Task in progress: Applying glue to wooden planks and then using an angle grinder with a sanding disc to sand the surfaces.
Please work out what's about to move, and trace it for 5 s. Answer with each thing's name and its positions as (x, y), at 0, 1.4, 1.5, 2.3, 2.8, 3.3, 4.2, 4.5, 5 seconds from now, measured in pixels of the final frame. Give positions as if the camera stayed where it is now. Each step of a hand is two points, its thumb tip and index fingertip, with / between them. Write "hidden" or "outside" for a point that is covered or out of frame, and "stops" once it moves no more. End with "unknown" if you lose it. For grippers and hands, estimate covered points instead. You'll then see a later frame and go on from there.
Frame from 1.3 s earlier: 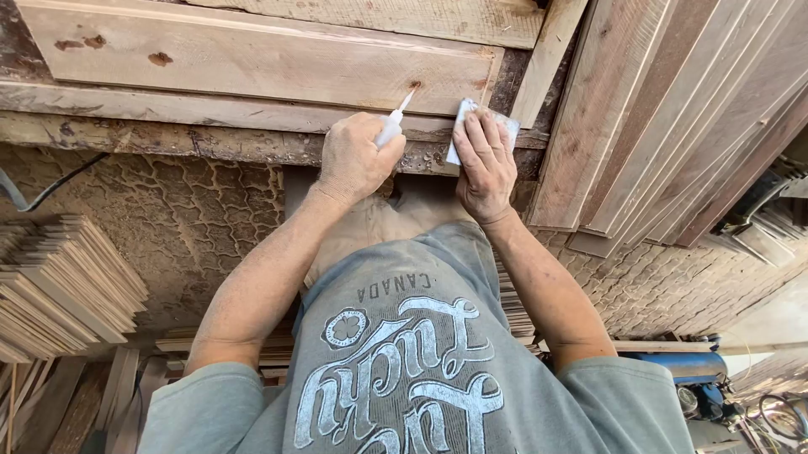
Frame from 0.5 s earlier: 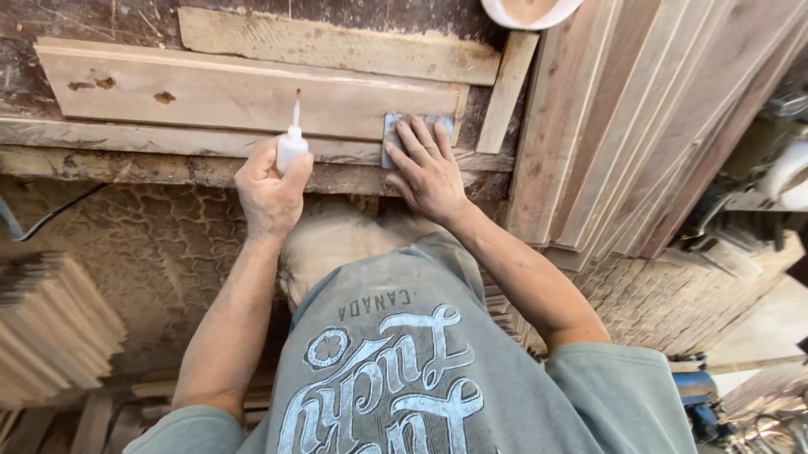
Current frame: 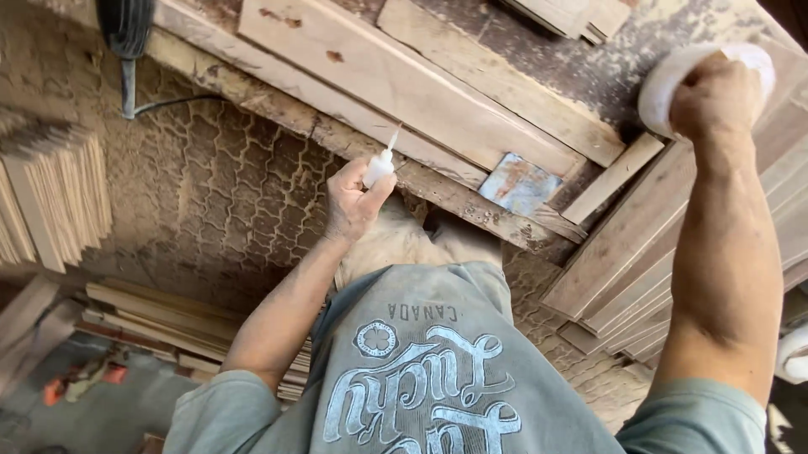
small white glue bottle: (379, 169) (251, 15) (246, 14) (251, 8) (268, 45) (344, 122) (306, 96) (281, 90) outside
blue-grey sandpaper piece: (519, 184) (529, 165) (499, 143) (369, 96) (405, 123) (500, 139) (498, 133) (499, 133) (435, 113)
left hand: (390, 181)/(384, 175) (268, 27)/(258, 3) (262, 27)/(256, 2) (266, 17)/(247, 34) (281, 50)/(256, 63) (354, 129)/(335, 134) (319, 102)/(299, 113) (290, 96)/(274, 109) (278, 7)/(262, 30)
right hand: (691, 90)/(686, 91) (529, 182)/(543, 162) (504, 161)/(507, 136) (379, 114)/(366, 95) (404, 143)/(392, 118) (487, 160)/(498, 132) (490, 157)/(500, 127) (489, 158)/(499, 126) (427, 124)/(447, 108)

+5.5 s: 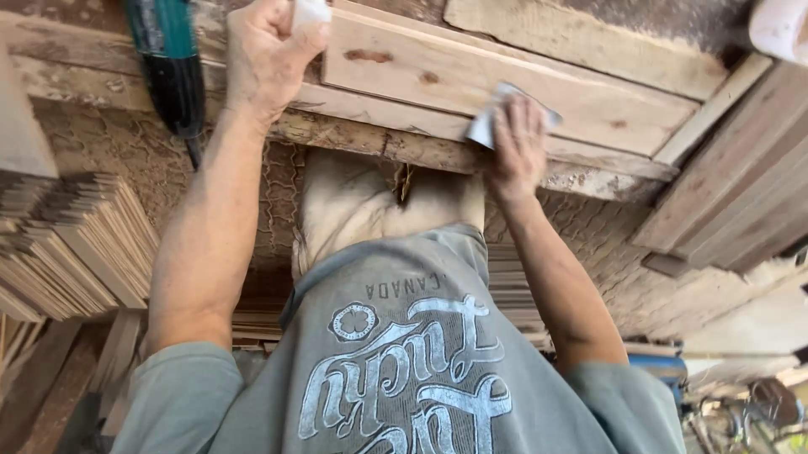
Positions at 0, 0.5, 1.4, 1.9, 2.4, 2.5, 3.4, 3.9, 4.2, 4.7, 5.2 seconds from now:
small white glue bottle: (311, 14) (361, 4) (596, 175) (625, 184) (659, 176) (661, 178) (556, 174) (457, 159) (460, 151) (413, 123) (419, 70)
blue-grey sandpaper piece: (510, 117) (440, 87) (656, 147) (687, 177) (692, 185) (694, 184) (675, 166) (596, 141) (593, 120) (584, 126) (668, 158)
left hand: (330, 25)/(311, 38) (364, 15)/(333, 33) (602, 184)/(596, 177) (631, 193)/(609, 197) (669, 187)/(648, 185) (671, 187)/(651, 187) (571, 183)/(550, 182) (472, 165)/(458, 180) (470, 159)/(457, 171) (423, 131)/(417, 148) (430, 76)/(423, 84)
right hand: (497, 129)/(495, 108) (451, 114)/(432, 79) (691, 169)/(695, 154) (725, 210)/(755, 197) (742, 211)/(754, 197) (745, 213)/(755, 198) (715, 210)/(733, 193) (619, 185)/(625, 166) (606, 166)/(611, 143) (597, 172)/(601, 148) (691, 187)/(699, 182)

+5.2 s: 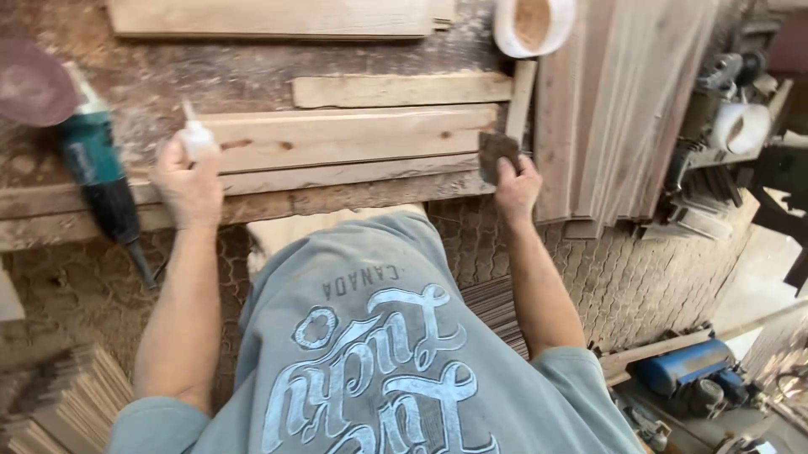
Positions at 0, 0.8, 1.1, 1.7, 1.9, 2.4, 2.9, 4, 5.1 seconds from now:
small white glue bottle: (197, 140) (187, 112) outside (251, 88) (304, 116) (348, 125) (289, 130) (206, 136) (442, 180)
blue-grey sandpaper piece: (497, 156) (647, 175) stops
pale wooden plank with knots: (347, 137) (352, 128) (290, 54) (308, 12) stops
pinkish wooden plank with dark streak: (564, 107) (564, 107) (564, 107) (564, 107) (564, 107) (595, 82) (629, 79) (359, 131) (359, 143)
left hand: (209, 142)/(208, 149) (204, 118)/(192, 120) (32, 9)/(30, 25) (254, 88)/(249, 108) (308, 121)/(302, 129) (361, 134)/(350, 131) (309, 133)/(291, 120) (214, 142)/(207, 159) (452, 186)/(437, 194)
right hand: (496, 162)/(499, 155) (500, 131)/(498, 120) (482, 68)/(480, 54) (551, 148)/(579, 120) (585, 139)/(624, 125) (544, 144)/(604, 113) (575, 138)/(599, 153) (396, 158)/(409, 122) unknown

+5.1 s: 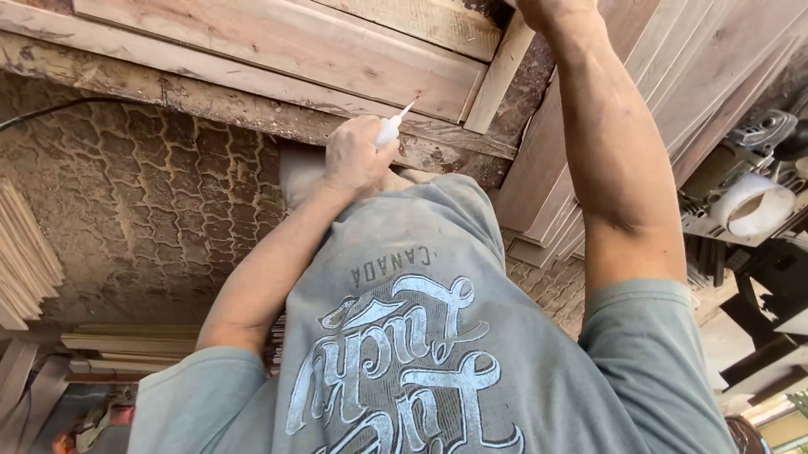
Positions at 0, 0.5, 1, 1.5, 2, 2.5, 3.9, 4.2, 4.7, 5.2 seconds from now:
small white glue bottle: (388, 130) (354, 121) (342, 115) (309, 114) (266, 102) (235, 85) (382, 133) (366, 134) (383, 120) (414, 121)
blue-grey sandpaper piece: (592, 194) (592, 194) (592, 194) (592, 194) (592, 194) (592, 194) (592, 194) (592, 194) (592, 194) (681, 192)
left hand: (396, 140)/(377, 143) (368, 127)/(353, 138) (352, 119)/(341, 131) (314, 118)/(309, 134) (274, 105)/(270, 128) (243, 91)/(241, 111) (392, 141)/(382, 135) (370, 141)/(365, 141) (387, 130)/(382, 113) (420, 133)/(416, 116)

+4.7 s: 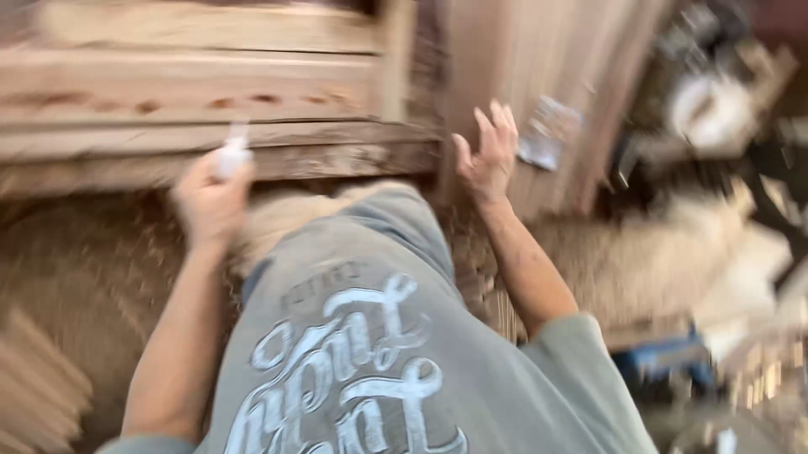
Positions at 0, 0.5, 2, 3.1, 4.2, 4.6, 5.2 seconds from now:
small white glue bottle: (232, 156) (254, 146) outside outside outside outside outside
blue-grey sandpaper piece: (549, 132) (546, 101) (389, 106) (146, 81) (20, 111) (8, 122) (106, 122)
left hand: (240, 164)/(229, 149) (265, 154)/(255, 139) outside outside outside outside outside
right hand: (453, 129)/(475, 106) (515, 123)/(548, 83) (377, 117)/(382, 94) (197, 122)/(151, 90) (112, 141)/(50, 107) (114, 160)/(52, 129) (165, 164)/(122, 135)

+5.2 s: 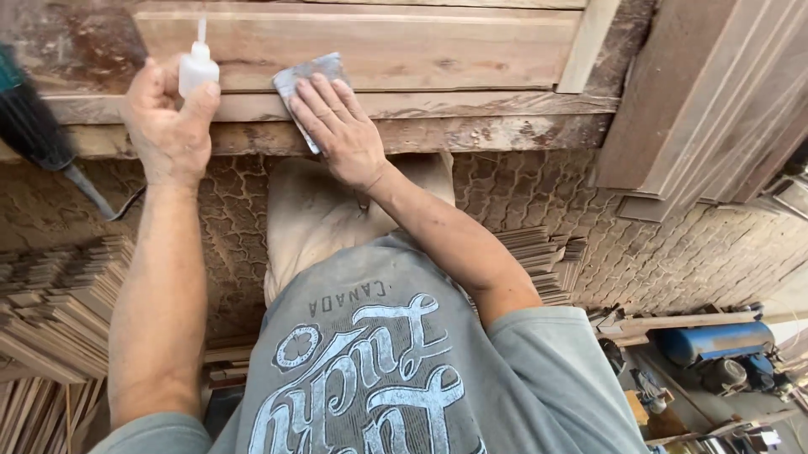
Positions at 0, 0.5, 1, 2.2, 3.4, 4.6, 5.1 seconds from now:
small white glue bottle: (198, 72) (448, 139) (448, 131) (334, 134) (277, 131) (210, 118) (245, 133)
blue-grey sandpaper piece: (312, 93) (599, 67) (579, 65) (585, 45) (599, 33) (543, 38) (543, 38)
left hand: (215, 84)/(203, 88) (453, 144)/(451, 130) (455, 138)/(444, 140) (344, 135)/(337, 147) (282, 132)/(281, 153) (216, 115)/(221, 143) (255, 137)/(254, 140)
right hand: (328, 128)/(301, 96) (581, 88)/(588, 58) (560, 85)/(569, 53) (558, 70)/(566, 35) (569, 58)/(584, 23) outside outside

